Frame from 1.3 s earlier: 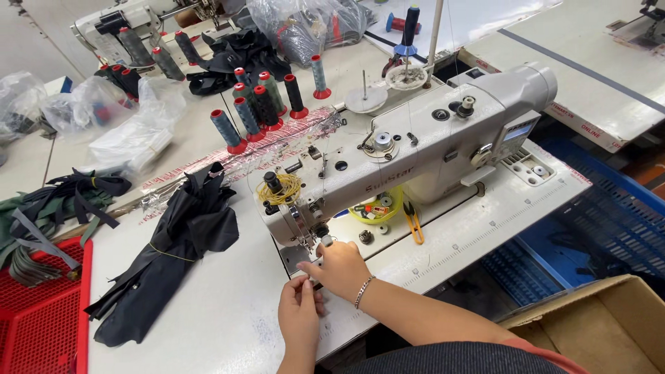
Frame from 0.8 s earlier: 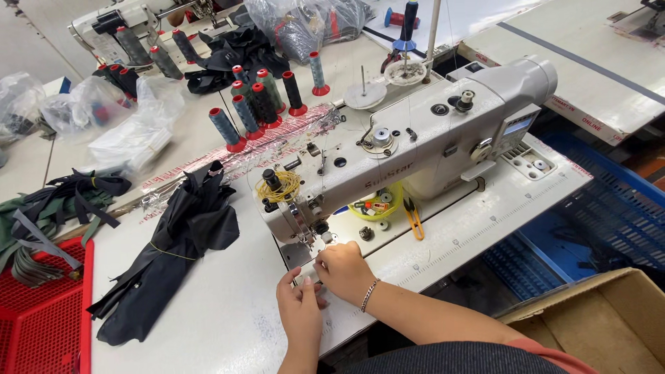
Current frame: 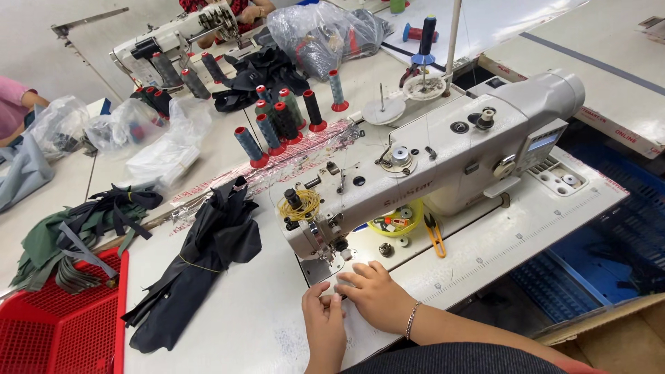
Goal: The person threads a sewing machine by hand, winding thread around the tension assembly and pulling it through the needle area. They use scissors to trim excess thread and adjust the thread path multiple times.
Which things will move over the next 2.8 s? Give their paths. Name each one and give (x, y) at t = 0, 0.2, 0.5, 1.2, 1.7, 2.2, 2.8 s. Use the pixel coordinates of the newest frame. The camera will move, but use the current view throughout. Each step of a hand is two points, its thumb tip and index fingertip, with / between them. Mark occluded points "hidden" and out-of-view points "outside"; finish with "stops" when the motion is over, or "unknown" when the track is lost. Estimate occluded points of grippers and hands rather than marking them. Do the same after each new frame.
left hand: (334, 299)/(329, 286) (334, 299)/(330, 286) (336, 299)/(331, 285) (340, 300)/(336, 286) (341, 299)/(337, 286) (342, 298)/(339, 286) (345, 301)/(344, 289)
right hand: (353, 296)/(338, 289) (352, 295)/(338, 288) (352, 293)/(339, 287) (352, 295)/(340, 285) (352, 295)/(340, 285) (350, 297)/(341, 286) (350, 308)/(350, 310)

